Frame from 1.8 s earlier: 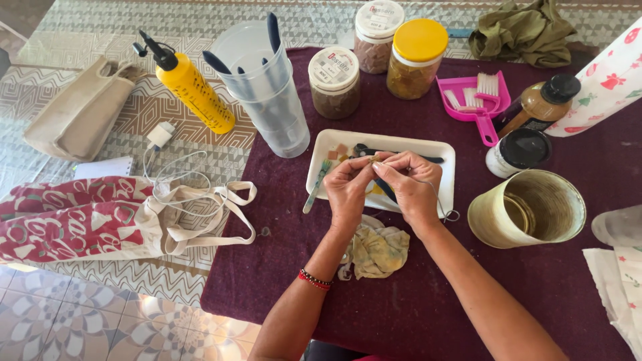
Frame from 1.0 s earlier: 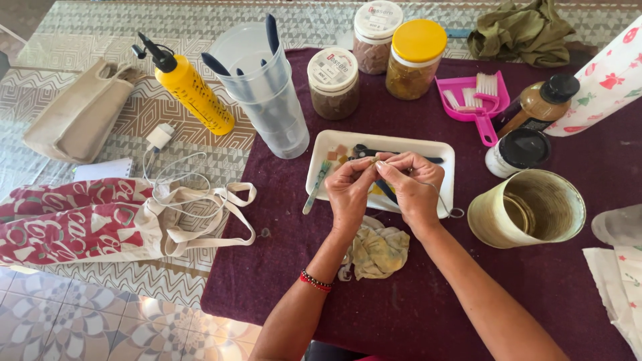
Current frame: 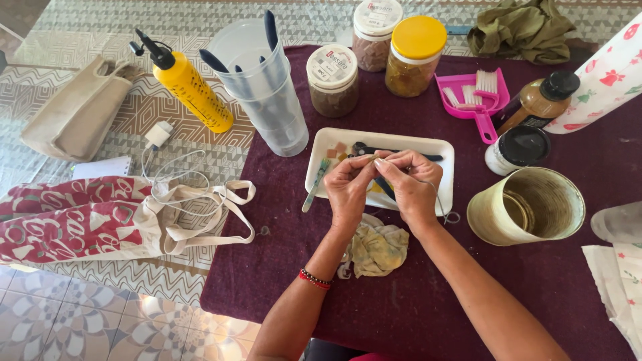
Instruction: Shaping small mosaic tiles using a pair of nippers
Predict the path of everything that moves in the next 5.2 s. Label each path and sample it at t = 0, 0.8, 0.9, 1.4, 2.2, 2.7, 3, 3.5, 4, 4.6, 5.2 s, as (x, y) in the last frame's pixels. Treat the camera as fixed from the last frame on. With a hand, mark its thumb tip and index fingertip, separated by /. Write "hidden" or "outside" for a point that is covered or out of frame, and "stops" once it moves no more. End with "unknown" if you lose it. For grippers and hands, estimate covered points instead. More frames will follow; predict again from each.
thin metal wire with looped end: (436, 195) (441, 192) (435, 179) (442, 180) (417, 189) (402, 188) (400, 184) (403, 184) (414, 184) (431, 182) (432, 181)
right hand: (373, 160)/(383, 168) (382, 153)/(388, 162) (384, 145)/(388, 152) (405, 142)/(391, 130) (384, 151)/(383, 155) (382, 153)/(385, 156) (384, 154)/(387, 158) (387, 154)/(387, 160) (383, 154)/(379, 163) (395, 142)/(390, 157) (385, 150)/(384, 158)

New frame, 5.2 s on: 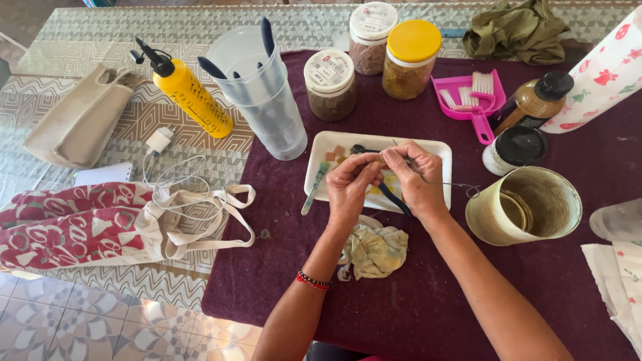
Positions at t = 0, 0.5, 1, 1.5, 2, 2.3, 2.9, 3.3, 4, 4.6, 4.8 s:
thin metal wire with looped end: (429, 182) (429, 183) (432, 180) (414, 191) (422, 190) (418, 190) (419, 165) (437, 143) (428, 147) (424, 169) (425, 178)
left hand: (379, 163)/(377, 155) (375, 161)/(374, 150) (358, 154)/(366, 147) (368, 160)/(369, 153) (376, 161)/(375, 145) (365, 154)/(371, 144) (374, 163)/(369, 151) (378, 163)/(376, 154) (380, 165)/(376, 155) (376, 164)/(372, 157) (374, 165)/(372, 159)
right hand: (382, 152)/(381, 159) (376, 152)/(378, 164) (388, 145)/(384, 156) (374, 157)/(377, 162) (379, 154)/(375, 163) (390, 144)/(374, 160) (396, 144)/(389, 131) (391, 147)/(393, 143) (388, 151)/(394, 150) (377, 155)/(383, 157) (373, 157)/(381, 157)

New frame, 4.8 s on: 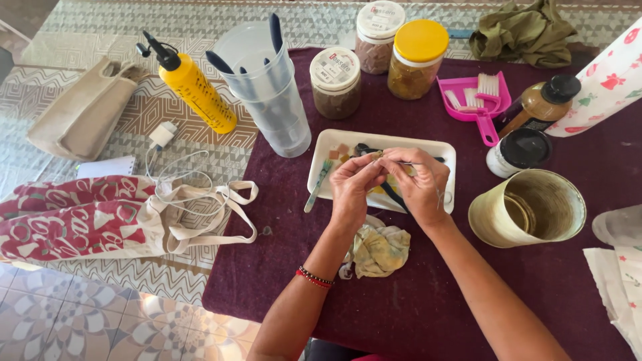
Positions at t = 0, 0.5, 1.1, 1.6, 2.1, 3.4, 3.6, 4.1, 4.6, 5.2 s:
small yellowish mosaic tile: (377, 155) (377, 155) (377, 156) (377, 155) (378, 154) (377, 154) (380, 156) (379, 155) (348, 152) (334, 152)
thin metal wire with looped end: (429, 178) (422, 187) (418, 197) (415, 201) (415, 202) (418, 187) (421, 189) (420, 191) hidden hidden
left hand: (378, 164)/(375, 157) (375, 163)/(374, 155) (374, 163)/(373, 158) (374, 163)/(373, 159) (376, 162)/(373, 159) (373, 160)/(378, 159) (377, 161)/(380, 161) (373, 156)/(374, 147) (345, 151)/(344, 148) (325, 155)/(331, 148)
right hand: (378, 155)/(386, 156) (375, 160)/(380, 164) (375, 158)/(387, 170) (378, 159)/(388, 174) (380, 156)/(390, 171) (382, 150)/(379, 147) (383, 150)/(382, 150) (385, 151)/(385, 151) (419, 139)/(419, 118) (402, 124)/(407, 130)

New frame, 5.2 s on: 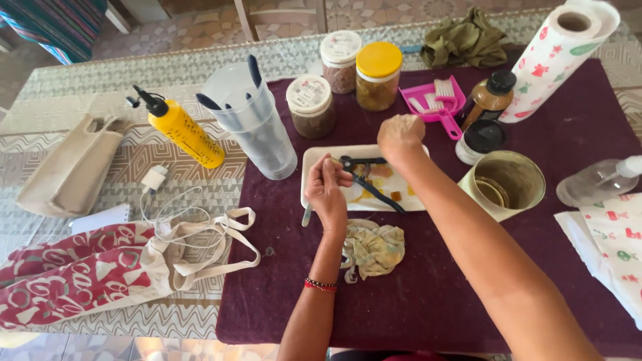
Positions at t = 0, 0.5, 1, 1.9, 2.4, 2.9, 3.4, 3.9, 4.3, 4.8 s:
blue-handled mosaic nippers: (367, 176) (367, 176) (375, 174) (379, 173) (379, 178) (380, 178) (378, 179) (379, 179) stops
small yellowish mosaic tile: (332, 158) (339, 158) (346, 157) (346, 155) (349, 157) (350, 158) (349, 158) (349, 157) (351, 157) (354, 157)
left hand: (324, 161)/(329, 156) (336, 160)/(331, 150) (344, 157)/(340, 151) (344, 159)/(341, 153) (347, 160)/(345, 152) stops
right hand: (390, 132)/(395, 137) (396, 152)/(399, 147) (376, 196)/(393, 173) (395, 204)/(386, 202) (399, 208)/(386, 205) (401, 208)/(389, 206) (399, 210)/(387, 208) (400, 211)/(389, 209) (400, 206)/(389, 205) (405, 206)/(382, 202)

